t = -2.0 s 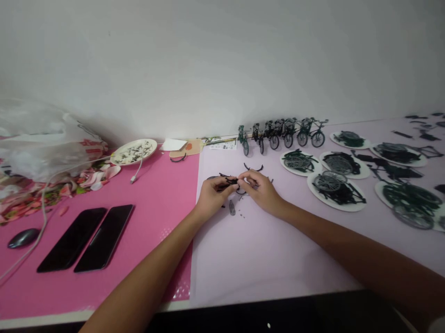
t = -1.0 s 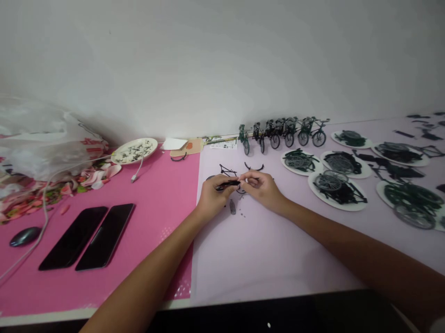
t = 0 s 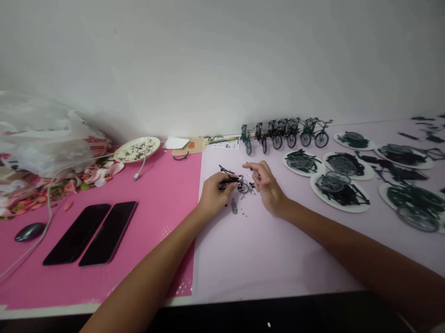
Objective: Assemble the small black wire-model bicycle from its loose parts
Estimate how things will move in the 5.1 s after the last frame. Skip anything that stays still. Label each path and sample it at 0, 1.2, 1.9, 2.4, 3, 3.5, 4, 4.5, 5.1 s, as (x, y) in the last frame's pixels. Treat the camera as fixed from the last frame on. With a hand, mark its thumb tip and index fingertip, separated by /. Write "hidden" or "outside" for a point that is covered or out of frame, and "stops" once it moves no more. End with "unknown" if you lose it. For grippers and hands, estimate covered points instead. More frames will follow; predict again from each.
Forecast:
black model bicycle frame: (230, 178) (231, 176) (231, 174) (227, 171) (227, 169) (227, 168) stops
left hand: (237, 183)/(237, 180) (236, 185)/(238, 182) (235, 185)/(238, 182) (232, 181)/(236, 177) (228, 182)/(236, 177) (227, 181)/(235, 177) (225, 182)/(235, 177) (224, 182)/(235, 177) (222, 181)/(234, 176)

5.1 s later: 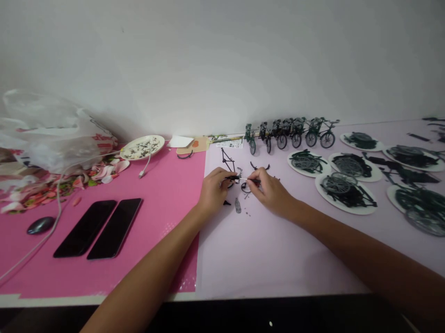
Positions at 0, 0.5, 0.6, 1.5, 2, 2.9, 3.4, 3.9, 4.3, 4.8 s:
left hand: (226, 180)/(238, 175) (226, 179)/(238, 177) (227, 180)/(239, 177) (226, 183)/(239, 178) (227, 181)/(240, 177) (224, 180)/(238, 175) (228, 177)/(234, 169) (236, 178)/(240, 172) (233, 185)/(244, 176) (228, 165)/(225, 164)
right hand: (248, 182)/(250, 181) (248, 180)/(255, 186) (249, 179)/(258, 187) (248, 181)/(254, 185) (248, 183)/(252, 182) (247, 183)/(251, 186) (248, 179)/(245, 182) (247, 180)/(248, 169) (248, 176)/(248, 169) (252, 174)/(251, 167)

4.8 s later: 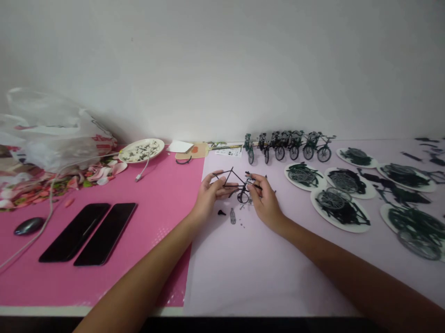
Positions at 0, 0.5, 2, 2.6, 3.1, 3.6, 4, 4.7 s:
black model bicycle frame: (230, 180) (228, 197) (218, 181) (224, 184) (219, 177) (218, 177) (224, 182) (224, 183)
black spoked model wheel: hidden hidden (222, 190) (233, 190) (239, 190) (243, 185) stops
left hand: (226, 176)/(222, 173) (226, 184)/(233, 194) (228, 199)/(220, 184) (238, 200)/(227, 188) (229, 182)/(224, 182) (228, 182)/(227, 182) (234, 189)/(232, 187) (236, 191)/(234, 192)
right hand: (249, 185)/(248, 177) (247, 188)/(242, 181) (253, 186)/(256, 189) (245, 191)/(239, 187) (244, 190)/(244, 191) (248, 184)/(250, 188) (248, 183)/(250, 190) (246, 184)/(248, 191)

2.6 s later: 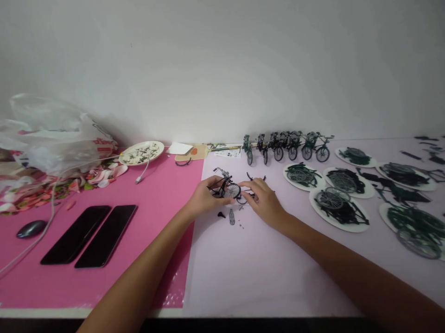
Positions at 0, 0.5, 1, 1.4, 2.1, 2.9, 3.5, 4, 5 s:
black model bicycle frame: (222, 185) (217, 178) (217, 178) (223, 183) (223, 184) (219, 181) stops
small screwdriver: (250, 192) (251, 194) (255, 187) (255, 187) (256, 189) (272, 188) (267, 191) (256, 195) hidden
black spoked model wheel: (232, 191) (238, 191) (242, 186) (241, 187) (240, 188) (236, 182) stops
left hand: (237, 201)/(226, 190) (228, 183)/(223, 183) (227, 183)/(226, 183) (233, 190)/(231, 188) (235, 191)/(233, 193) (232, 185)/(224, 190) stops
right hand: (243, 192)/(238, 188) (243, 191)/(243, 192) (246, 184)/(249, 188) (246, 183)/(249, 191) (245, 185)/(247, 191) (264, 201)/(274, 194) (257, 202)/(260, 199) (250, 196)/(246, 199) (252, 191)/(247, 196)

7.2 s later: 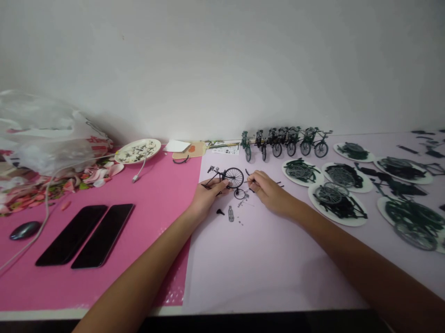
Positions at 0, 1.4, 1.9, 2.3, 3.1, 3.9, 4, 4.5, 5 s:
black model bicycle frame: (217, 177) (226, 184) (226, 184) (226, 184) (227, 185) (227, 185) (226, 184) (222, 180) (223, 180)
black spoked model wheel: (233, 178) (240, 186) (240, 186) (240, 186) (241, 187) (241, 187) (240, 186) (240, 181) (240, 183)
left hand: (230, 181)/(226, 183) (240, 189)/(226, 198) (240, 190)/(222, 200) (240, 191)/(228, 198) (241, 197)/(233, 196) (242, 195)/(231, 199) (242, 194)/(232, 196) (237, 189)/(231, 189) (237, 191)/(232, 190)

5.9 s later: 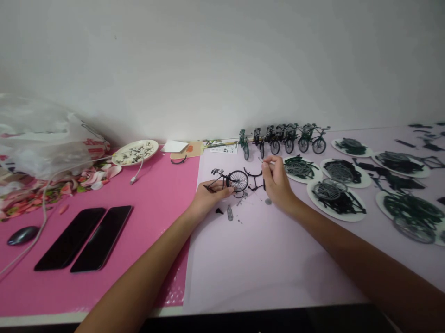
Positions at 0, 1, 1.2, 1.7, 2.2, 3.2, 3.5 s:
small screwdriver: (268, 163) (259, 180) (259, 180) (253, 184) stops
right hand: (264, 164)/(264, 164) (253, 181)/(254, 183) (253, 180)/(253, 182) (245, 186)/(244, 187) stops

